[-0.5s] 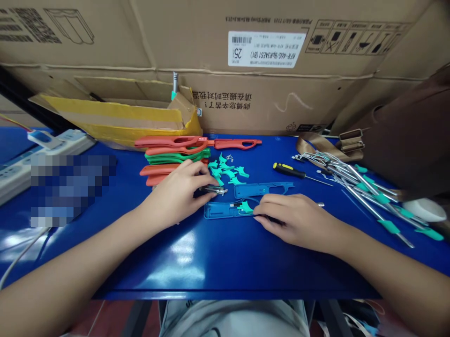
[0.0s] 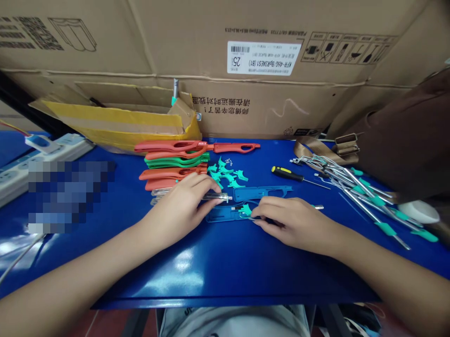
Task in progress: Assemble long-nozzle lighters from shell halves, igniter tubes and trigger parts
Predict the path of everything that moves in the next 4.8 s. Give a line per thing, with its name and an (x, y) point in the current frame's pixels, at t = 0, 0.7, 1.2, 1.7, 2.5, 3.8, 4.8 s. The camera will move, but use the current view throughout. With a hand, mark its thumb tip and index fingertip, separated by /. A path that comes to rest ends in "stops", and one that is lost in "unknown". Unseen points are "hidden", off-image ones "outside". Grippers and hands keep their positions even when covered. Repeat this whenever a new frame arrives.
clear lighter fuel tank: (217, 198) (232, 217) (232, 219) (232, 218) (231, 220) (232, 226) (231, 221)
left hand: (221, 200)/(220, 196) (233, 218)/(239, 221) (236, 222)/(242, 221) (236, 221)/(242, 221) (236, 223)/(242, 222) (237, 230)/(243, 227) (235, 225)/(244, 221)

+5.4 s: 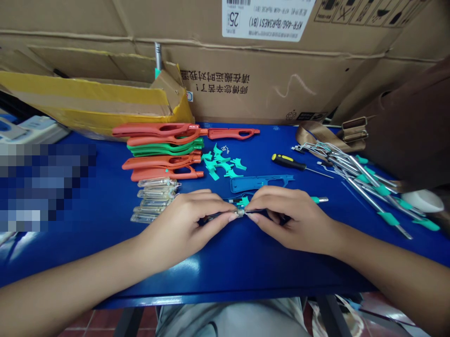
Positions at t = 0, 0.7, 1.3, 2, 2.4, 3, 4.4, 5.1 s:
clear lighter fuel tank: (227, 214) (226, 215) (227, 214) (226, 215) (226, 218) (225, 211) (214, 211) (218, 210)
blue lighter body with trigger and nozzle: (245, 203) (245, 203) (245, 202) (245, 203) (244, 204) (244, 206) (239, 210) (244, 209)
left hand: (234, 218)/(242, 216) (234, 218)/(241, 217) (234, 218)/(241, 219) (235, 220)/(241, 225) (236, 223)/(242, 226) (230, 217)/(239, 206) (221, 216)/(226, 210) (226, 213)/(231, 207)
right hand: (254, 217)/(245, 216) (256, 212)/(246, 214) (257, 212)/(248, 212) (256, 214)/(247, 219) (255, 217)/(246, 222) (254, 214)/(249, 217) (251, 221)/(240, 198) (255, 215)/(246, 201)

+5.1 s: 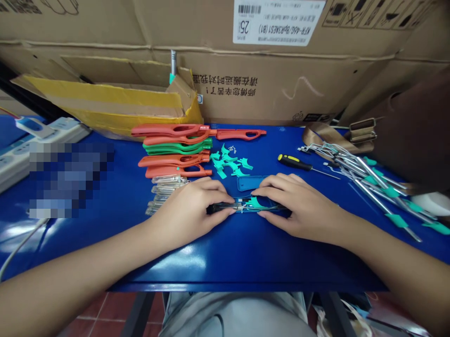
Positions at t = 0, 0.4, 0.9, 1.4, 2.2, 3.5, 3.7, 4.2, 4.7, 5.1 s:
clear lighter fuel tank: (226, 206) (233, 203) (233, 202) (233, 203) (234, 200) (231, 197) (230, 198) stops
blue lighter body with trigger and nozzle: (250, 206) (257, 205) (255, 202) (256, 201) (257, 199) stops
left hand: (234, 208)/(238, 204) (232, 207)/(236, 201) (232, 208)/(236, 201) (230, 207)/(235, 202) (230, 205)/(238, 202) (231, 211)/(249, 199) (227, 211)/(250, 199) (221, 213)/(251, 202) stops
right hand: (262, 212)/(252, 198) (265, 203)/(259, 195) (260, 198)/(257, 189) (281, 191)/(281, 189) (281, 198)/(280, 201) (272, 205)/(263, 204) (274, 208)/(265, 207) (270, 212)/(263, 206) (270, 211)/(263, 206) (270, 210)/(263, 209)

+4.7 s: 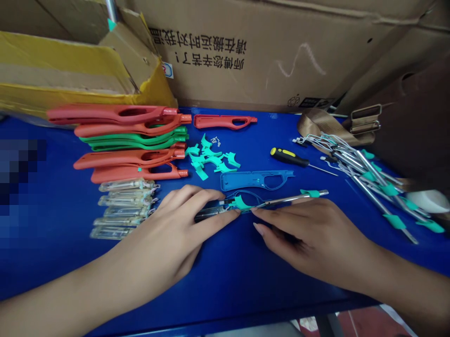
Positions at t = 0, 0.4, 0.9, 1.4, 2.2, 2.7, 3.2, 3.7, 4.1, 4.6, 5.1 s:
right hand: (261, 227)/(253, 218) (262, 225)/(253, 223) (260, 225)/(251, 222) (262, 224)/(254, 230) (262, 230)/(246, 213) (262, 229)/(247, 214) (260, 233)/(245, 215) (265, 230)/(249, 211) (264, 227)/(250, 213) stops

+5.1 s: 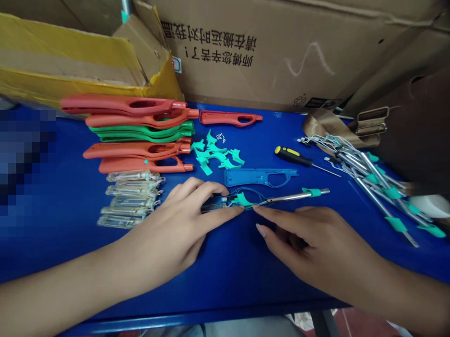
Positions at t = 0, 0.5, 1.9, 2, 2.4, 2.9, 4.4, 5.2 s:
blue shell cover half: (259, 177) (259, 177) (259, 177) (259, 177) (257, 177) (273, 162) (241, 201) (239, 201)
left hand: (205, 219)/(246, 210) (203, 218)/(245, 211) (204, 219)/(248, 211) (205, 218)/(246, 210) (214, 218)/(235, 200) (224, 219)/(228, 176) (215, 217)/(223, 199) (218, 216)/(219, 199)
right hand: (265, 226)/(251, 210) (264, 226)/(250, 212) (264, 225)/(250, 218) (272, 212)/(258, 207) (281, 186)/(272, 183) (297, 163)/(299, 162) (257, 213)/(247, 193) (258, 214)/(247, 193)

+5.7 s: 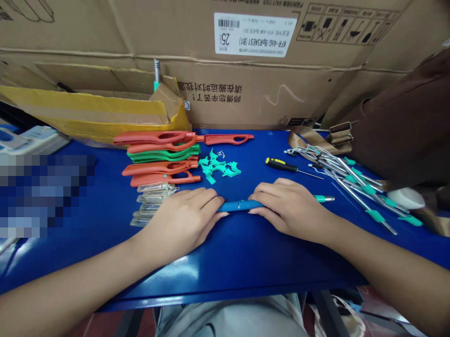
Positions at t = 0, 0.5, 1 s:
left hand: (227, 213)/(221, 207) (221, 209)/(219, 199) (224, 195)/(230, 199)
right hand: (250, 211)/(249, 205) (259, 210)/(258, 204) (258, 228)/(244, 200)

